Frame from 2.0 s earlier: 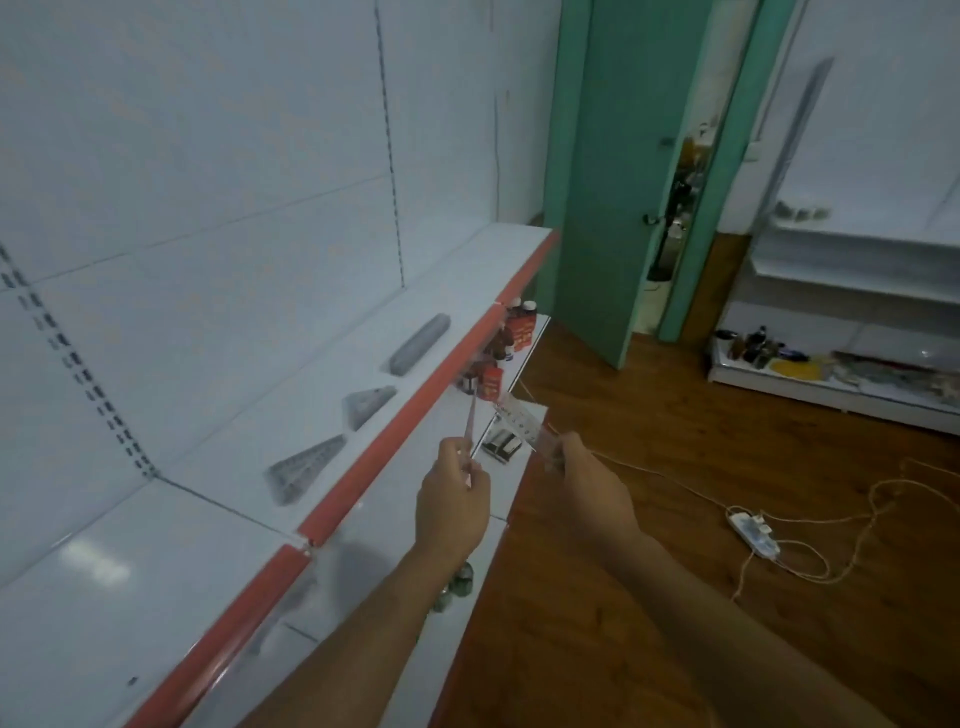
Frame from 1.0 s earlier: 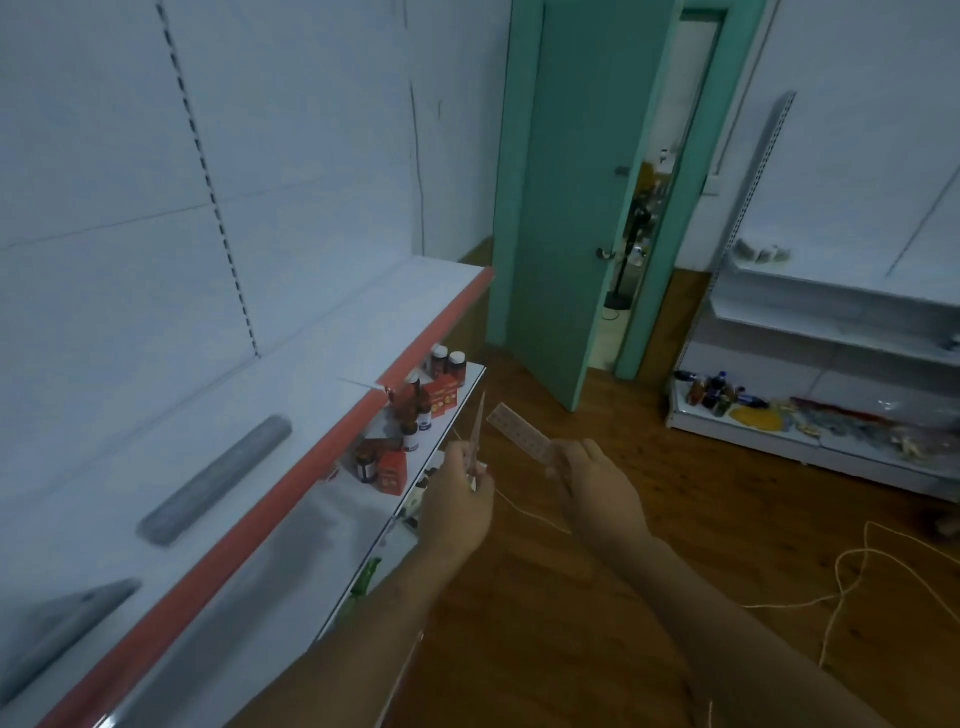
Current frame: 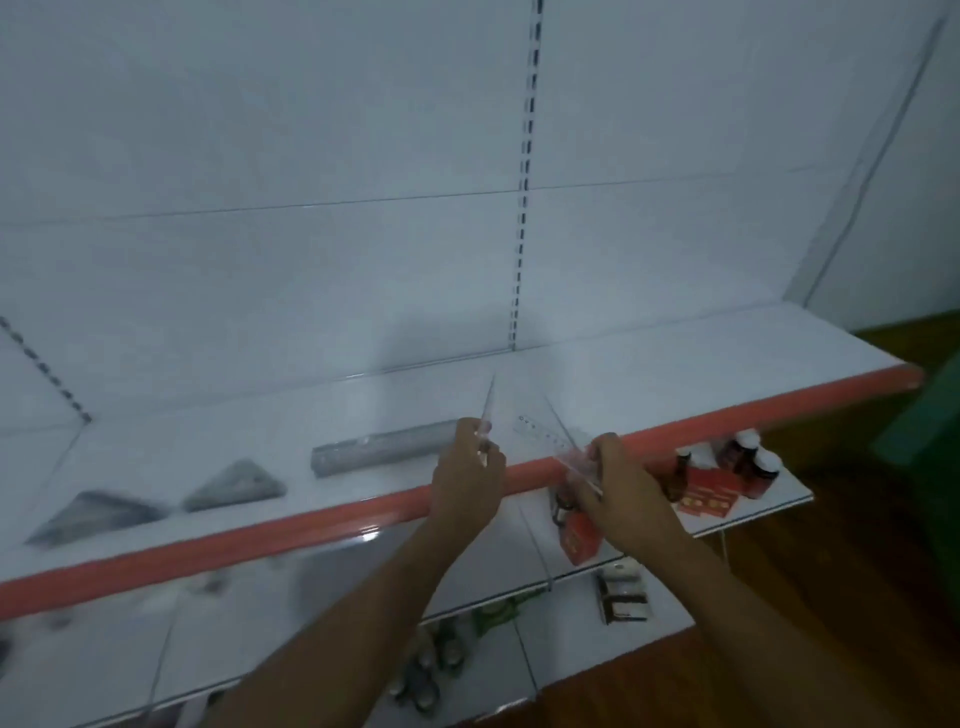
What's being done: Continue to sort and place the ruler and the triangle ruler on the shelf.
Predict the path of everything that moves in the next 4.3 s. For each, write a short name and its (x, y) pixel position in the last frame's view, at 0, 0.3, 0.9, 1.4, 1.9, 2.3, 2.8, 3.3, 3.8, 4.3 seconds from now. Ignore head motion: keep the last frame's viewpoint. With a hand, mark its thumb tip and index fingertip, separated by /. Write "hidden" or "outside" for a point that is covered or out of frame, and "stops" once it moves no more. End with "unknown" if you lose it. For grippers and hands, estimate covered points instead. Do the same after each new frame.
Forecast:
short clear straight ruler: (555, 443) (424, 432) (368, 445) (365, 451) (402, 440) stops
clear triangle ruler: (487, 410) (354, 405) (274, 417) (281, 421) (263, 465) outside outside outside (65, 505) (96, 514)
left hand: (493, 445)/(491, 429) (357, 425)/(354, 412) (282, 444)/(280, 431) (287, 446)/(285, 433) (250, 494)/(246, 451) outside outside outside outside (18, 539)/(22, 514)
right hand: (566, 472)/(586, 465) (446, 448)/(444, 424) (387, 437)/(384, 428) (381, 443)/(373, 425) (294, 451)/(270, 432) (32, 600)/(27, 575) outside outside (50, 505)/(87, 489) (81, 521)/(116, 500)

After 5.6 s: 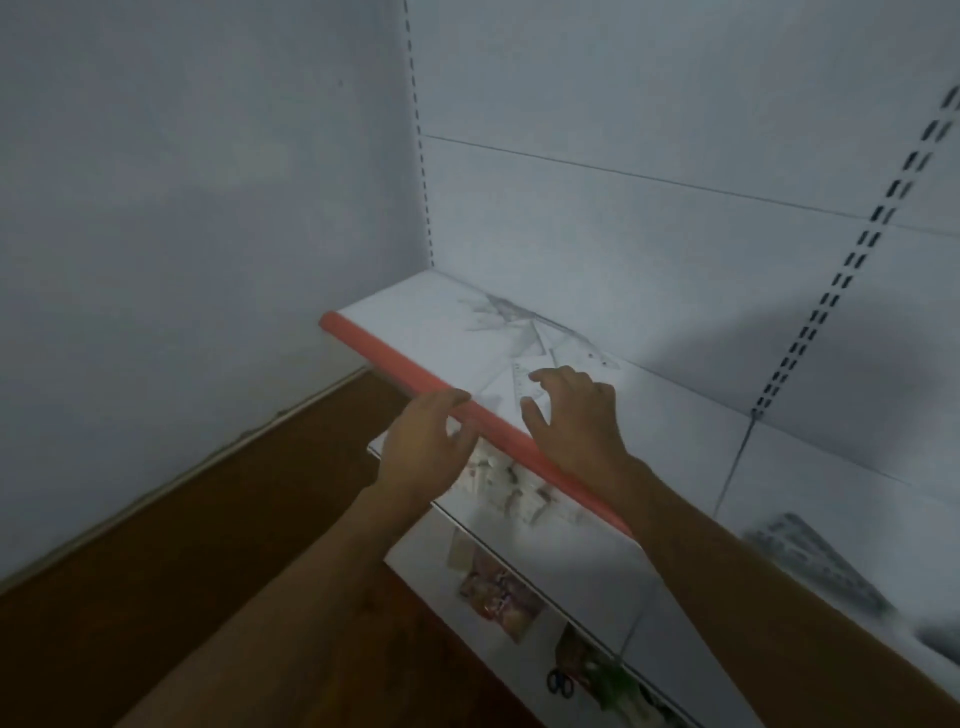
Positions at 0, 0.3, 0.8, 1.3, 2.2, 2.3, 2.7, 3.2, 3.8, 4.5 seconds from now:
long clear stencil ruler: hidden hidden hidden hidden hidden hidden hidden (510, 327) (529, 321) (534, 290)
clear triangle ruler: hidden hidden hidden hidden hidden hidden (461, 303) (469, 310) (480, 309) (495, 304)
left hand: (476, 418)/(470, 394) (311, 385)/(297, 357) (307, 352)/(296, 334) (421, 311)/(416, 296) (482, 318)/(489, 310) (477, 317)/(482, 316) (476, 318)/(473, 326) (476, 316)/(468, 324) (467, 303)/(457, 311) (477, 292)/(468, 303)
right hand: (525, 397)/(532, 379) (355, 346)/(367, 322) (324, 317)/(334, 299) (438, 292)/(449, 286) (494, 340)/(512, 333) (489, 336)/(504, 340) (495, 347)/(503, 345) (489, 338)/(504, 337) (507, 321)/(537, 312) (519, 292)/(556, 278)

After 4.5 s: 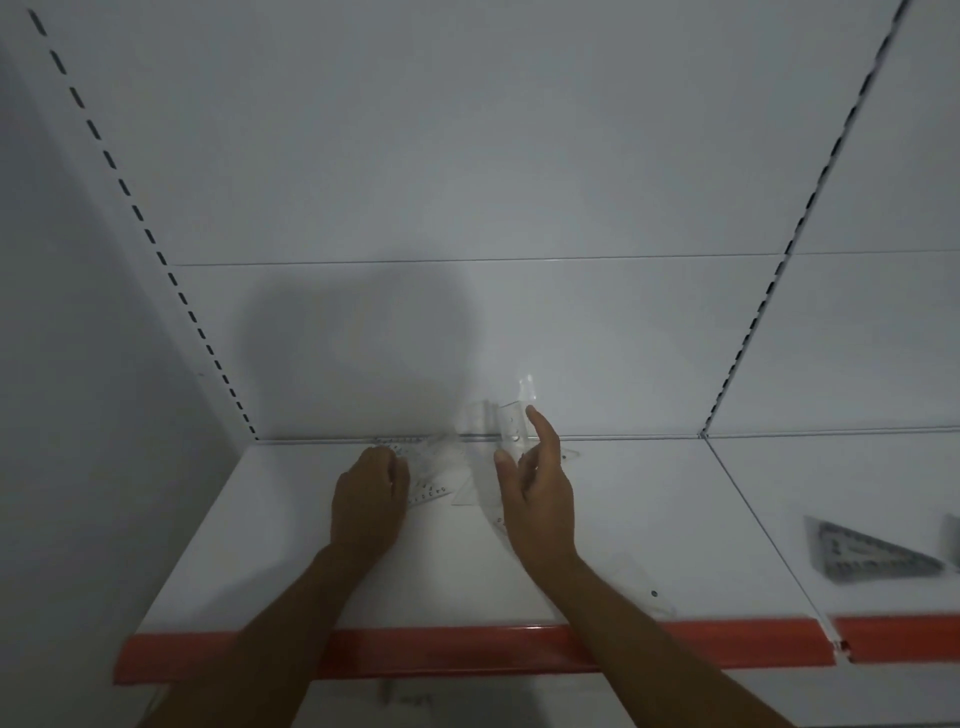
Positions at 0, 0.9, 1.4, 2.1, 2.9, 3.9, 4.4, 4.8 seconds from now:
long clear stencil ruler: (514, 435) (822, 497) outside outside outside outside outside outside
clear triangle ruler: (427, 459) (710, 484) outside outside outside outside outside outside
left hand: (398, 457)/(392, 480) (689, 487)/(654, 505) outside outside outside outside outside outside
right hand: (501, 448)/(532, 408) (821, 514)/(839, 498) outside unknown

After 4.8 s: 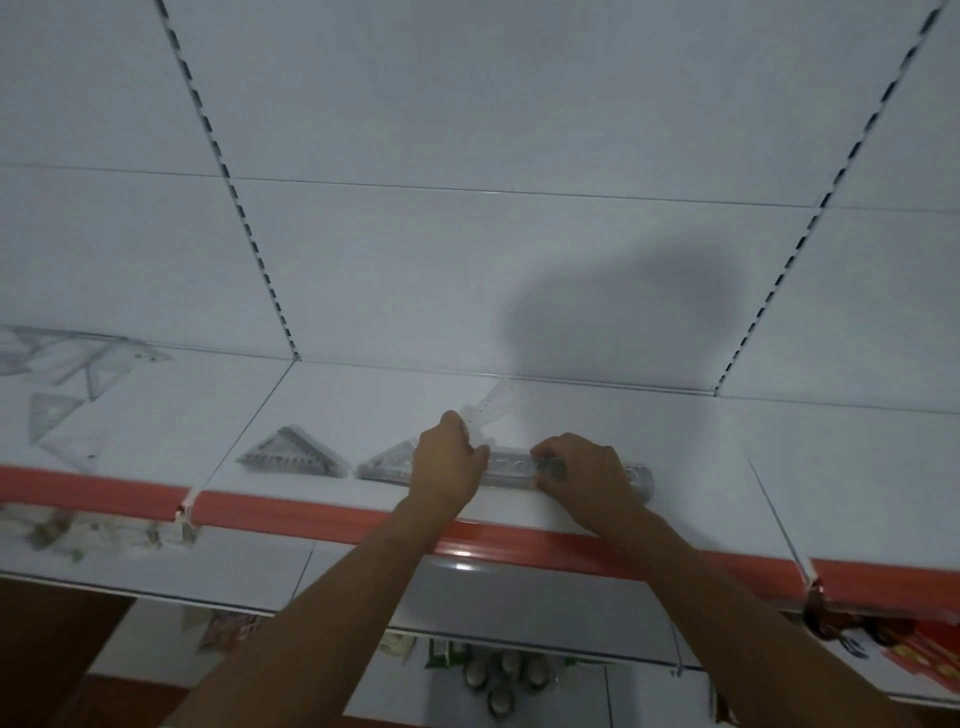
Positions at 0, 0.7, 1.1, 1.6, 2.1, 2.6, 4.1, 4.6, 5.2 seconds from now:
clear triangle ruler: (485, 411) (374, 440) (169, 501) outside outside (89, 369) (274, 448) stops
left hand: (482, 442)/(464, 441) (351, 467)/(331, 494) (129, 563)/(124, 562) outside outside (118, 403)/(134, 417) (242, 450)/(241, 437) (245, 457)/(246, 438) (248, 459)/(246, 454)
right hand: (533, 474)/(533, 451) (407, 443)/(407, 415) (199, 497)/(195, 475) outside outside (92, 389)/(75, 369) (283, 456)/(298, 441) (284, 475)/(294, 441) (293, 469)/(297, 440)

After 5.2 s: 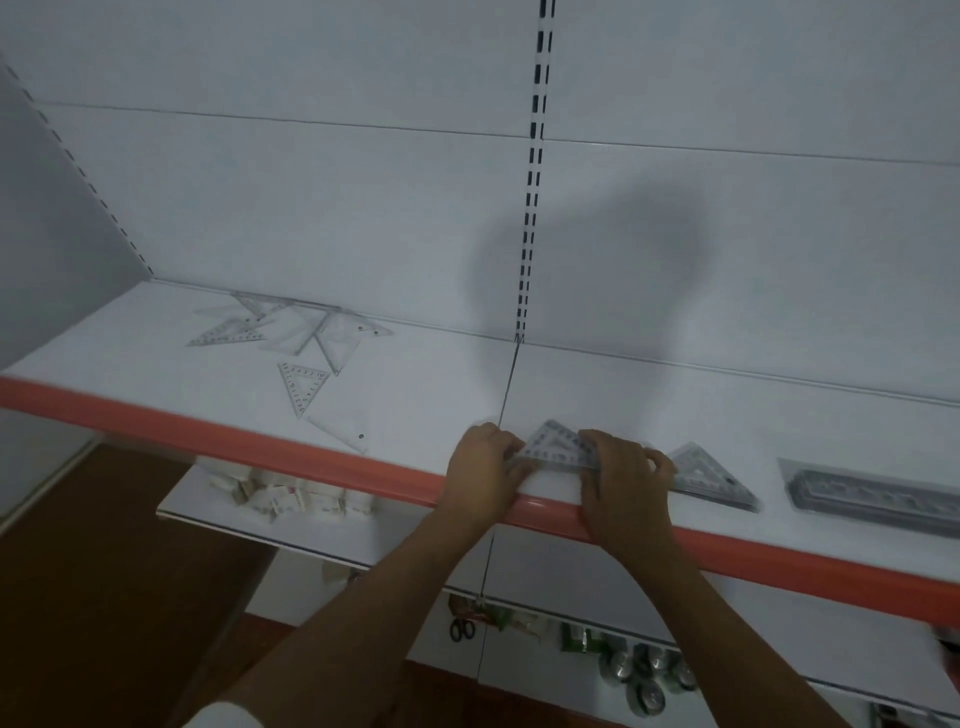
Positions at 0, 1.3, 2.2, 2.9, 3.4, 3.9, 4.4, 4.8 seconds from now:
clear triangle ruler: (297, 332) (297, 332) (297, 332) (297, 332) (297, 332) (297, 330) (272, 316) (310, 325)
left hand: (534, 454)/(520, 447) (77, 458)/(74, 448) (184, 330)/(182, 313) (220, 339)/(226, 315) (218, 342)/(215, 310) (216, 342)/(212, 306) (215, 341)/(212, 311) (205, 338)/(201, 318)
right hand: (591, 471)/(584, 438) (113, 424)/(133, 398) (185, 313)/(216, 303) (303, 353)/(331, 335) (311, 361)/(331, 351) (263, 329)/(308, 331) (265, 333)/(264, 338) (314, 335)/(314, 348)

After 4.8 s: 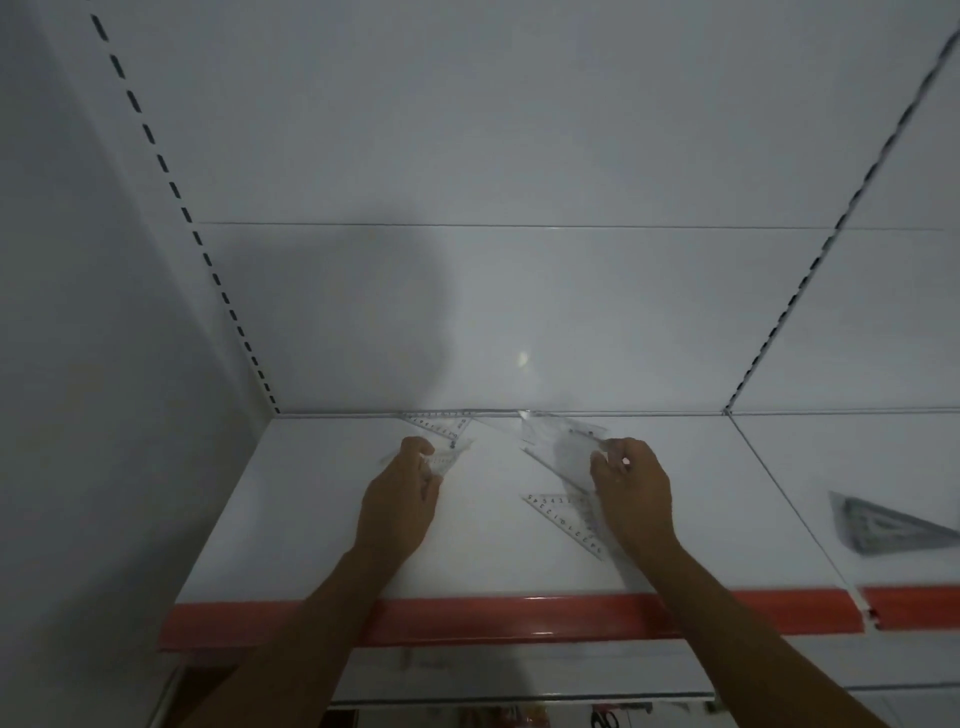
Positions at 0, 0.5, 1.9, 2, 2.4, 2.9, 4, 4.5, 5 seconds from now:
clear triangle ruler: (567, 440) (582, 474) outside outside outside outside (908, 522) (898, 525) hidden
clear triangle ruler with dark markings: (442, 459) (452, 456) outside outside outside outside (889, 523) (897, 530) outside
left hand: (434, 478)/(429, 455) (455, 471)/(449, 471) outside outside outside outside (886, 539)/(860, 517) (892, 554)/(866, 525) outside
right hand: (599, 454)/(604, 469) (580, 495)/(599, 510) outside outside outside outside (953, 522)/(928, 505) (944, 535)/(929, 519) outside

